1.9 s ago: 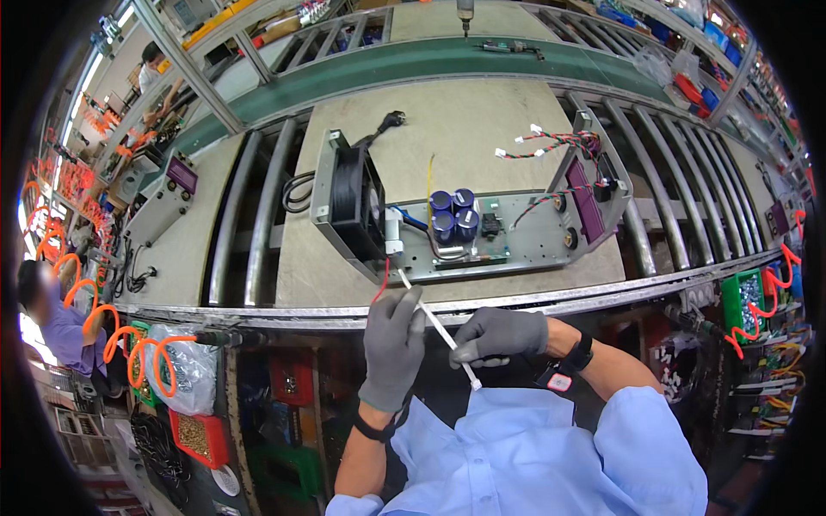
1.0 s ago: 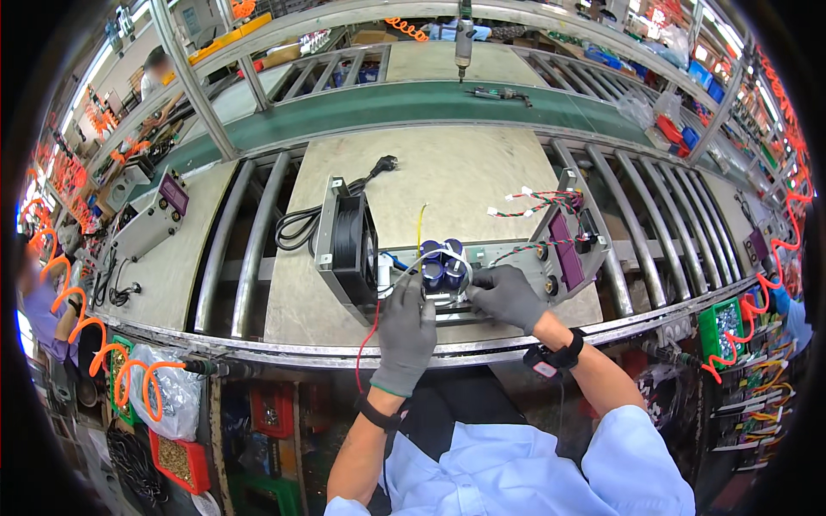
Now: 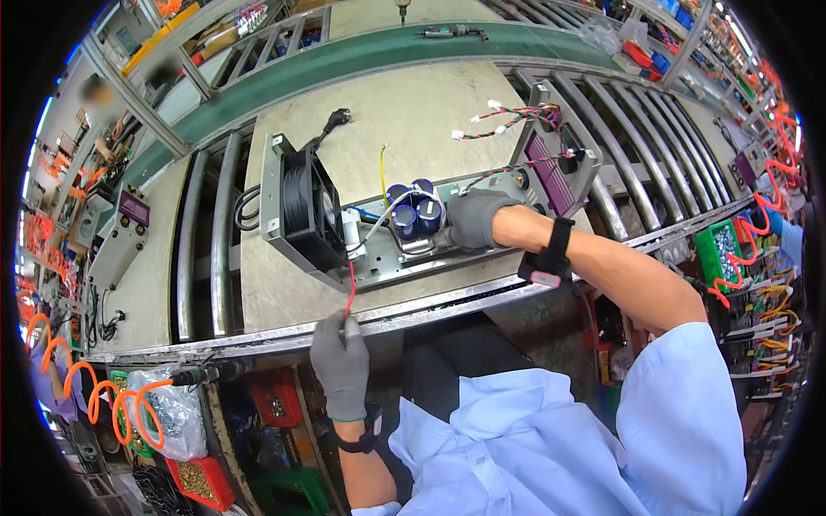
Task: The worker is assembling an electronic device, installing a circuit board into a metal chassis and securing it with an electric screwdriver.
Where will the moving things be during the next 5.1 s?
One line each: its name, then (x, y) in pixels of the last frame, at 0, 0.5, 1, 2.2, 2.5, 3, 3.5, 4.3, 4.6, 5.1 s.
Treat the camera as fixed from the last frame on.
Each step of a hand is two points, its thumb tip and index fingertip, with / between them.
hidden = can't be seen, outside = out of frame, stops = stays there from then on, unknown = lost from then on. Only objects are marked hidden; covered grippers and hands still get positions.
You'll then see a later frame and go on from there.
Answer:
metal chassis with fan and purple panel: (432, 217) (432, 217) (432, 217) (439, 206) (446, 209) (444, 209) (440, 210) (439, 217) (403, 211) (401, 214)
red wire: (348, 307) (418, 316) (411, 280) (415, 225) (420, 225) (417, 223) (421, 231) (429, 217) stops
left hand: (350, 322)/(343, 310) (410, 297)/(413, 295) (424, 276)/(425, 275) (423, 272)/(414, 250) (424, 274)/(415, 248) (425, 273)/(415, 248) (426, 273)/(413, 250) (421, 220)/(369, 192) (372, 211)/(361, 205) (362, 205)/(341, 186)
right hand: (449, 235)/(466, 226) (441, 241)/(450, 219) (476, 295)/(476, 290) (473, 247)/(467, 247) (469, 212)/(474, 208) (463, 212)/(469, 206) (464, 219)/(476, 219) (515, 282)/(520, 247) (555, 304)/(560, 287) (653, 333)/(657, 331)

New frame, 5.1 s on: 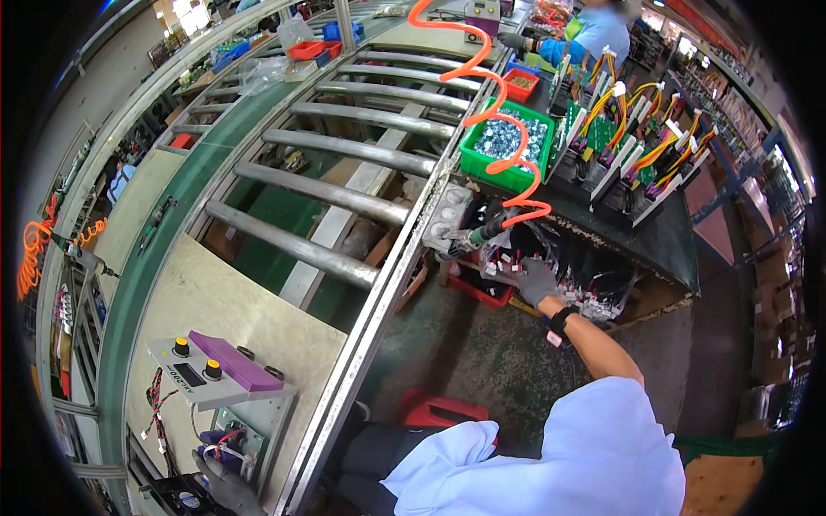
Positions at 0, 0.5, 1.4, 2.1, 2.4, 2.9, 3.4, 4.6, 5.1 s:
metal chassis with fan and purple panel: (232, 432) (231, 434) (229, 440) (233, 444) (231, 446) (226, 448) (226, 445) (225, 440) (228, 435)
black cable with white connector: hidden (515, 262) (233, 170) (198, 316) (206, 319) (211, 318) (219, 315) (175, 397) (186, 413)
left hand: (207, 458)/(192, 449) (212, 463)/(196, 456) (248, 463)/(210, 454) (234, 463)/(221, 457) (237, 467)/(220, 458) (247, 466)/(222, 460) (246, 463)/(224, 458) (254, 474)/(218, 467) (262, 470)/(224, 464)
right hand: (519, 271)/(523, 262) (527, 247)/(534, 242) (151, 264)/(138, 201) (231, 408)/(233, 399) (237, 413)/(240, 405) (236, 418)/(241, 406) (248, 408)/(246, 403) (254, 507)/(237, 487) (201, 439)/(219, 419)

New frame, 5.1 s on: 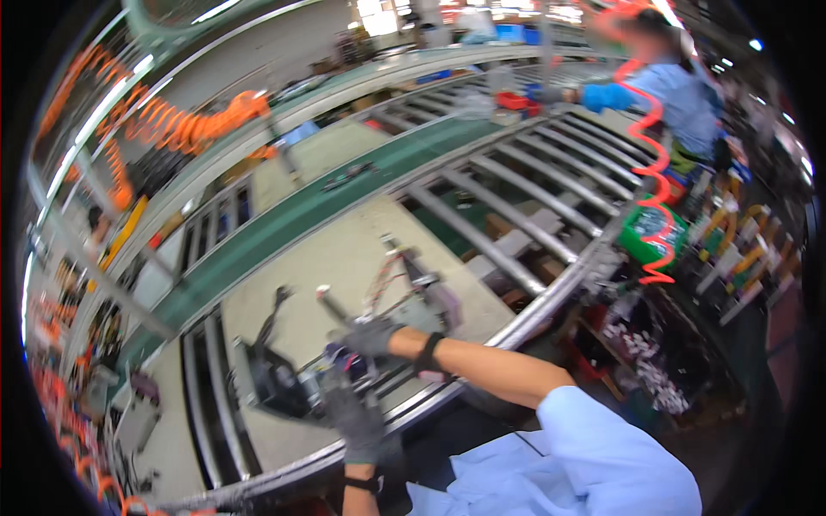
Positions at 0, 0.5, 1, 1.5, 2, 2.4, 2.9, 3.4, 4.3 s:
metal chassis with fan and purple panel: (361, 351) (374, 345) (387, 351) (346, 362) stops
black cable with white connector: (339, 313) (366, 302) stops
green circuit board assembly: hidden (739, 277) (741, 276) (752, 322) (594, 400) (384, 424) (431, 415) (455, 389) (459, 327)
left hand: (371, 394)/(341, 370) (372, 399)/(332, 377) (400, 407)/(365, 387) (456, 406)/(445, 384) (578, 428)/(561, 403) (432, 466)/(363, 419) (464, 419)/(447, 387) (436, 515)/(330, 487) (388, 456)/(428, 386)
right hand: (332, 342)/(353, 339) (610, 325)/(614, 318) (756, 259)/(747, 270) (776, 323)/(764, 327) (707, 369)/(694, 396) (543, 428)/(541, 400) (522, 402)/(489, 384) (546, 398)/(513, 375) (562, 367)/(540, 333)

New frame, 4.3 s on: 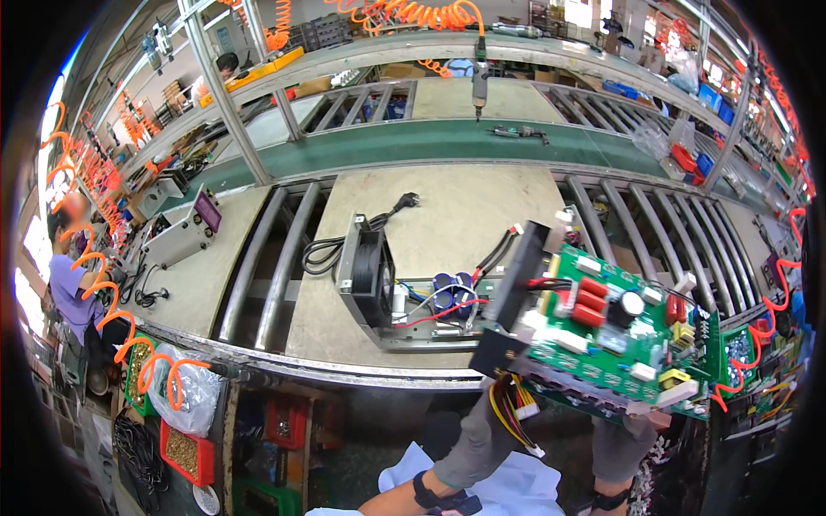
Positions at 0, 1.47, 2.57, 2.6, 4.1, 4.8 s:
metal chassis with fan and purple panel: (452, 303) (452, 303) (452, 303) (452, 303) (485, 313) (477, 320)
green circuit board assembly: (607, 335) (236, 303) (360, 244) (365, 245) (447, 229) (470, 239)
left hand: (460, 421)/(518, 370) (294, 364)/(198, 356) (317, 337)/(243, 297) (336, 332)/(242, 295) (364, 275)/(410, 262) (392, 272)/(415, 265)
right hand: (631, 423)/(631, 382) (408, 281)/(411, 275) (481, 396)/(494, 379) (500, 421)/(512, 402) (609, 221)/(587, 226) (613, 222)/(590, 221)

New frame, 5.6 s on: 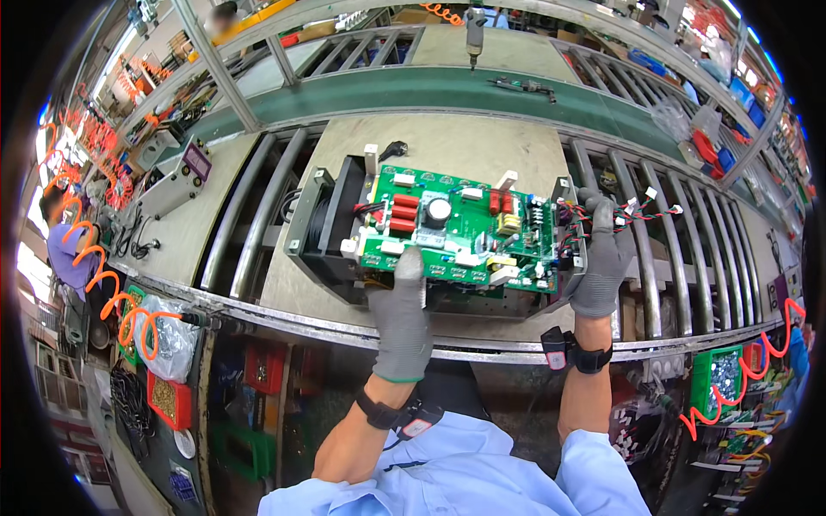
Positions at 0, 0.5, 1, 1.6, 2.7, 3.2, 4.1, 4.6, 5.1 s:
metal chassis with fan and purple panel: (436, 264) (450, 251) (445, 246) (445, 246) (451, 262) (472, 260) (477, 273) (421, 261) (406, 264)
green circuit board assembly: (454, 232) (478, 220) (463, 222) (468, 208) (466, 230) (492, 230) (493, 247) (438, 236) (433, 236)
left hand: (407, 253)/(404, 241) (436, 232)/(414, 241) (446, 247)/(442, 251) (468, 236)/(439, 246) (387, 307)/(382, 309) (409, 305)/(406, 306) (416, 311)/(409, 307) (365, 312)/(361, 307) (339, 310)/(328, 278)
right hand: (607, 203)/(584, 202) (611, 203)/(588, 195) (494, 247)/(504, 187) (468, 230)/(490, 197) (460, 223)/(488, 237) (500, 222)/(524, 235) (499, 251)/(516, 254) (426, 240)/(447, 248) (418, 240)/(437, 250)

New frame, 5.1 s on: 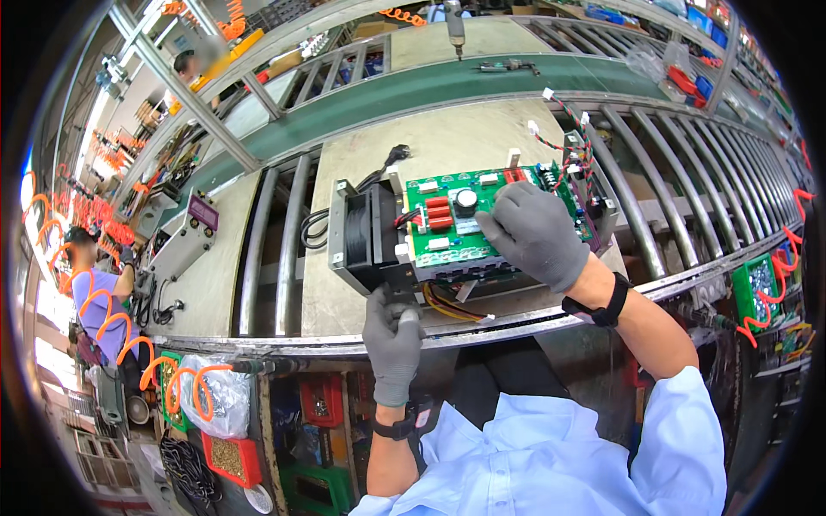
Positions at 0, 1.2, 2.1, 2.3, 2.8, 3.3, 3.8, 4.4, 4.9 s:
metal chassis with fan and purple panel: (471, 248) (454, 245) (448, 246) (435, 255) stops
green circuit board assembly: (484, 217) (440, 225) stops
power screwdriver with orange coiled hose: (265, 366) (265, 366) (265, 366) (265, 366) (265, 366) (268, 364) (278, 379) (422, 414) (477, 377)
left hand: (407, 315)/(385, 287) (406, 297)/(402, 300) (392, 318)/(385, 314) (383, 329)/(371, 319) (378, 331)/(362, 324) (268, 366)/(276, 356) (273, 370)/(277, 372) (407, 421)/(421, 393) (475, 383)/(479, 368)
right hand: (482, 218)/(503, 224) (660, 343)/(664, 340) (740, 303)/(744, 301) (739, 305)/(744, 301) unknown

